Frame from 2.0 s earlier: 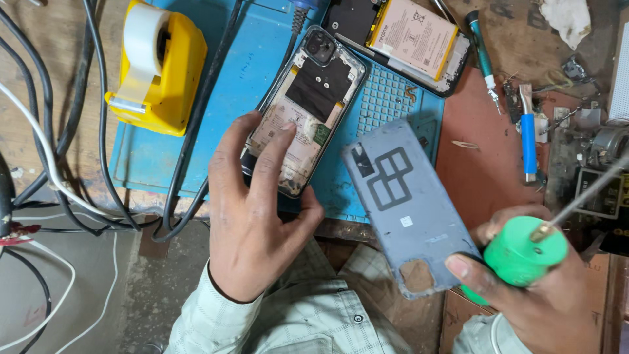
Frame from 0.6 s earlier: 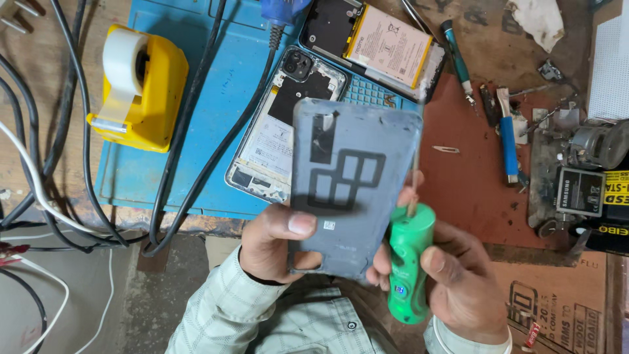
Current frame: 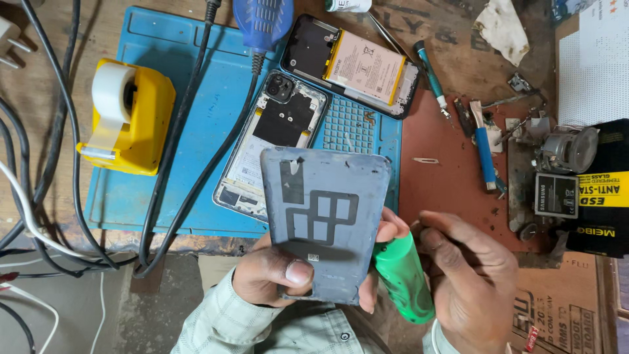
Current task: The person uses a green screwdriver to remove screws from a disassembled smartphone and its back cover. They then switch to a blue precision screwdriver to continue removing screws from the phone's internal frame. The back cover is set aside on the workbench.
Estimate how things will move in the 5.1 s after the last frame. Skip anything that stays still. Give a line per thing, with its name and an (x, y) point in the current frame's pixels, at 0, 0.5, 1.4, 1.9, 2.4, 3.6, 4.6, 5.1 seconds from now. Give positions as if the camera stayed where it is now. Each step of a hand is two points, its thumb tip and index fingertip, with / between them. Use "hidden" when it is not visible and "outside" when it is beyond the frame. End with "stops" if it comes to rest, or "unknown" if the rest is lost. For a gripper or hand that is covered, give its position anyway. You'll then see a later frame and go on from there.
grey phone back cover: (322, 221) (323, 194) (206, 156) (206, 157) (208, 158) (214, 160) (205, 163) (212, 167)
green electric screwdriver: (403, 277) (405, 242) (388, 300) (387, 290) (383, 285) (387, 278) stops
left hand: (298, 272)/(383, 221) (280, 214)/(379, 176) (134, 195)/(227, 120) (135, 194)/(226, 122) (139, 193)/(230, 123) (143, 189)/(239, 132) (129, 192)/(273, 142) (137, 201)/(276, 151)
right hand: (435, 231)/(430, 207) (414, 261)/(388, 218) (390, 305)/(393, 269) (387, 300)/(395, 262) (381, 296)/(389, 257) (387, 286)/(391, 249) stops

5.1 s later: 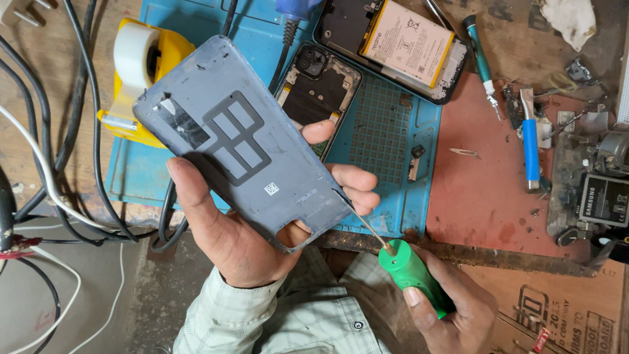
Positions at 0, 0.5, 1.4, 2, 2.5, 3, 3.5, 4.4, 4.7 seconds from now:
grey phone back cover: (242, 144) (243, 152) (229, 151) (306, 230) (278, 238) (281, 236) (281, 238) (282, 229) (286, 233)
green electric screwdriver: (414, 276) (413, 276) (414, 277) (429, 282) (436, 267) (435, 264) (432, 265) (438, 259) (430, 262)
left hand: (162, 175)/(311, 131) (159, 181)/(310, 138) (145, 188)/(297, 126) (243, 239)/(337, 177) (208, 264)/(334, 165) (211, 259)/(333, 170) (216, 257)/(342, 174) (212, 253)/(333, 160) (224, 248)/(335, 164)
right hand: (412, 286)/(418, 248) (412, 284)/(420, 245) (411, 285)/(418, 246) (436, 300)/(436, 254) (434, 276)/(444, 236) (433, 278)/(441, 236) (433, 277)/(438, 236) (437, 272)/(443, 232) (427, 274)/(436, 233)

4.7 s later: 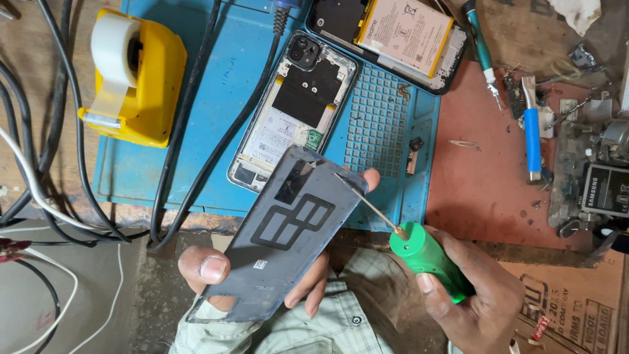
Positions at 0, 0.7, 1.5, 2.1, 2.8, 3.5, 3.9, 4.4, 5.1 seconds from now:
grey phone back cover: (279, 238) (272, 237) (269, 276) (284, 230) (206, 193) (211, 185) (232, 184) (256, 178) (291, 192)
green electric screwdriver: (429, 261) (435, 258) (413, 236) (440, 249) (414, 271) (417, 267) (440, 264) (434, 263) (432, 257)
left hand: (212, 259)/(331, 162) (199, 238)/(329, 161) (200, 195)/(340, 174) (315, 262)/(336, 163) (240, 225)/(274, 148) (237, 220)/(294, 152) (239, 215)/(327, 170) (280, 221)/(362, 184) (264, 266)/(346, 141)
right hand: (425, 273)/(435, 231) (435, 274)/(438, 232) (370, 259)/(391, 213) (393, 260)/(416, 220) (415, 288)/(422, 242) (417, 281)/(422, 238) (439, 276)/(451, 231) (433, 276)/(444, 231) (428, 270)/(442, 225)

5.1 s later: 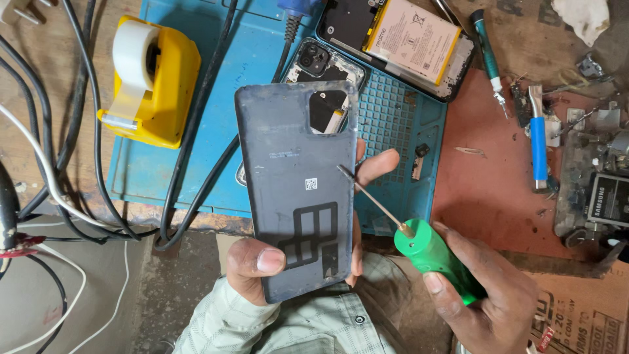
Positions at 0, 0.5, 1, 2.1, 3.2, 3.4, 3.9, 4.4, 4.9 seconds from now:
grey phone back cover: (299, 189) (302, 203) (295, 197) (253, 170) (270, 177) (303, 186) (314, 259) (351, 246) (416, 200)
green electric screwdriver: (435, 259) (453, 237) (430, 253) (411, 281) (422, 278) (443, 273) (400, 297) (467, 279) (527, 219)
opened smartphone with camera module and green sticker: (314, 98) (314, 98) (314, 98) (314, 98) (314, 98) (314, 98) (314, 98) (314, 98) (308, 115)
left hand: (273, 255)/(353, 142) (237, 258)/(343, 139) (251, 255)/(335, 128) (262, 247)/(290, 132) (271, 243)/(345, 165) (293, 243)/(353, 188) (303, 230)/(303, 193) (340, 222)/(326, 181) (334, 159)/(272, 91)
right hand: (431, 271)/(446, 227) (453, 254)/(466, 211) (434, 268)/(440, 222) (411, 294)/(416, 251) (424, 295)/(430, 246) (421, 293)/(438, 248) (374, 307)/(391, 275) (421, 285)/(449, 257) (481, 220)/(508, 211)

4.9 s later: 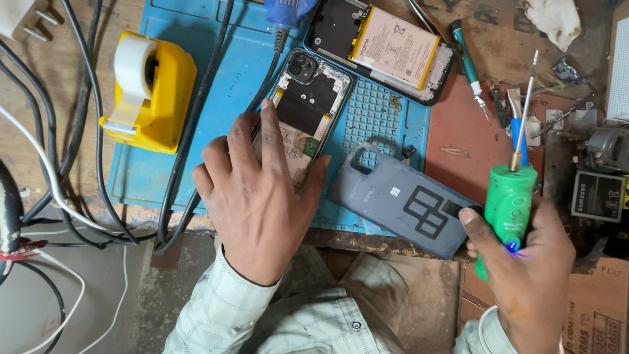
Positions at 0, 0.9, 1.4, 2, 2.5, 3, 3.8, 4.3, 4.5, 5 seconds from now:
grey phone back cover: (405, 200) (326, 125) (326, 125) (326, 125) (326, 122) (306, 94) (290, 84) stops
green electric screwdriver: (508, 211) (424, 121) (535, 23) (503, 15) stops
opened smartphone with camera module and green sticker: (295, 120) (282, 198) (303, 194) (316, 196) (311, 202) (305, 199) (333, 169) (327, 166) stops
teal precision screwdriver: (468, 65) (468, 65) (468, 65) (468, 65) (468, 65) (468, 65) (468, 65) (477, 62) (485, 60) (510, 139)
left hand: (323, 161)/(262, 101) (284, 212)/(253, 178) (327, 229)/(294, 186) (349, 254)/(312, 186) (326, 258)/(308, 199) (317, 260)/(302, 192) (273, 232)/(254, 216) (322, 205)/(285, 130) (320, 208)/(289, 144) (413, 206)/(399, 170)
right hand: (467, 215)/(493, 206) (386, 135)/(430, 116) (519, 48)/(550, 24) (380, 132)/(399, 68) (357, 171)/(360, 106) (326, 142)/(342, 81) (366, 214)/(360, 174) (475, 66)/(490, 35) (481, 60)/(502, 17) (489, 139)/(568, 73)

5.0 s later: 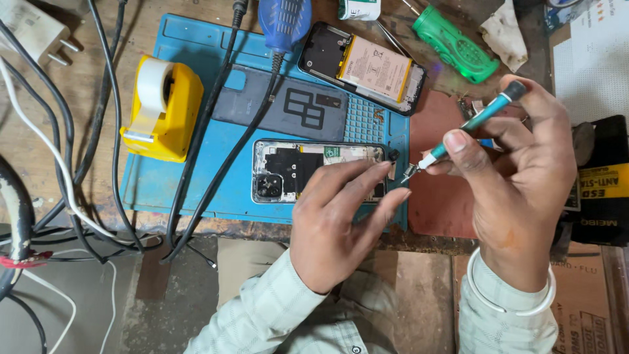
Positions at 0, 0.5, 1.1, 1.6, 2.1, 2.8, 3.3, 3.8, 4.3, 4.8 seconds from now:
teal precision screwdriver: (467, 128) (483, 162) (499, 171) (516, 176) (584, 180) (483, 125) (424, 106) (402, 86) (399, 102) (412, 153)
left hand: (397, 198)/(382, 165) (408, 202)/(405, 189) (415, 198)/(418, 199) (436, 210)/(431, 199) (455, 176)/(451, 165) (397, 221)/(398, 195) (351, 195)/(326, 171) (351, 189)/(322, 170) (349, 191)/(319, 172) (352, 210)/(320, 186)
right hand: (452, 131)/(504, 77) (444, 163)/(512, 120) (475, 175)/(515, 114) (478, 183)/(533, 127) (571, 187)/(591, 154) (461, 137)/(545, 114) (423, 140)/(479, 113) (412, 132)/(465, 95) (398, 145)/(458, 109) (413, 165)/(467, 135)

